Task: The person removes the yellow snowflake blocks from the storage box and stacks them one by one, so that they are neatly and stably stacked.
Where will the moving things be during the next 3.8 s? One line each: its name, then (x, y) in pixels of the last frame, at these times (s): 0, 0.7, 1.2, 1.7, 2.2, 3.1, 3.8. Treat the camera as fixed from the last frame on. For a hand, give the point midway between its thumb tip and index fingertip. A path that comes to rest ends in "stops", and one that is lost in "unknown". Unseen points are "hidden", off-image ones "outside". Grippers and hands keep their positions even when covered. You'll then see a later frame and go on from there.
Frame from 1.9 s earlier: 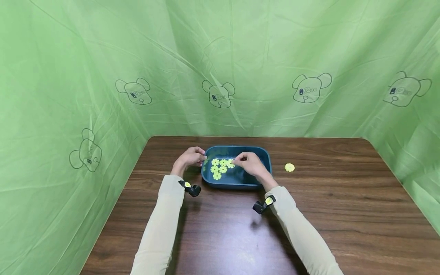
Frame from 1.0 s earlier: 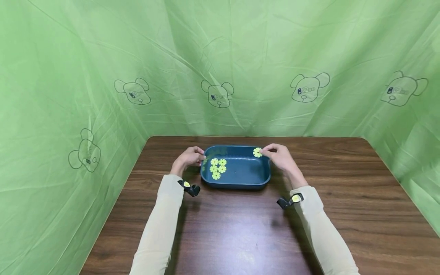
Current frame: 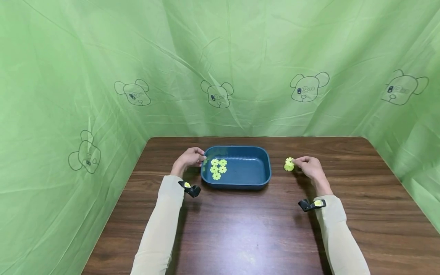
right hand: (294, 162) (295, 166) (293, 157) (280, 151) (263, 148) (234, 156) (222, 165)

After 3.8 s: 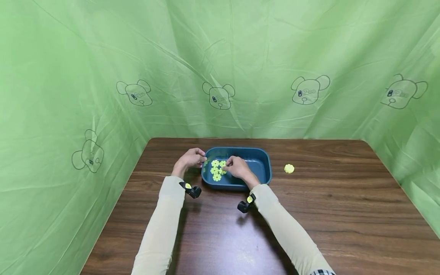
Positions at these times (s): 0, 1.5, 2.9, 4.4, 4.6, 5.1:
yellow snowflake block: (222, 171) (221, 170) (241, 155) (287, 161) (290, 164) (289, 167)
right hand: (223, 167) (222, 173) (244, 154) (292, 162) (294, 165) (295, 168)

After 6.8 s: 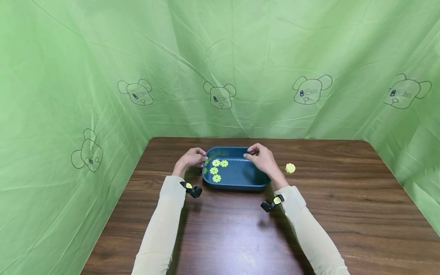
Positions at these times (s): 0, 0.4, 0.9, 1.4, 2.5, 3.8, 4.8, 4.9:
yellow snowflake block: (224, 163) (224, 163) (224, 163) (224, 163) (226, 168) (250, 154) (277, 155) (281, 155)
right hand: (246, 154) (236, 157) (229, 162) (224, 163) (229, 169) (253, 154) (282, 156) (285, 156)

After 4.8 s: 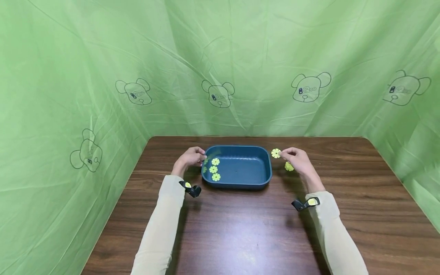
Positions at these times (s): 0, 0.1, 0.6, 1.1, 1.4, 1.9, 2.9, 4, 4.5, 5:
yellow snowflake block: (276, 154) (280, 154) (291, 161) (290, 164) stops
right hand: (281, 154) (284, 154) (295, 161) (296, 165) (296, 164) (296, 154) (263, 148) (228, 162) (218, 170) (214, 177)

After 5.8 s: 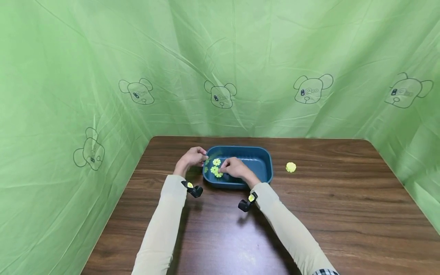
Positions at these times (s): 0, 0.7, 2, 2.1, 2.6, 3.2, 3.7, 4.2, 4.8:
yellow snowflake block: (219, 173) (232, 161) (272, 158) (275, 159) (290, 161) (292, 165) stops
right hand: (219, 172) (234, 161) (276, 157) (279, 158) (294, 160) (297, 165) (299, 160) (285, 152) (259, 153)

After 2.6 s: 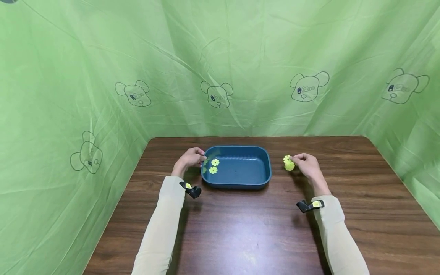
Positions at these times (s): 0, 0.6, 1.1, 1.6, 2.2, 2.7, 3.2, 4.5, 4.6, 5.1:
right hand: (292, 158) (295, 163) (297, 158) (283, 150) (257, 153) (241, 155) (228, 160) (213, 173) stops

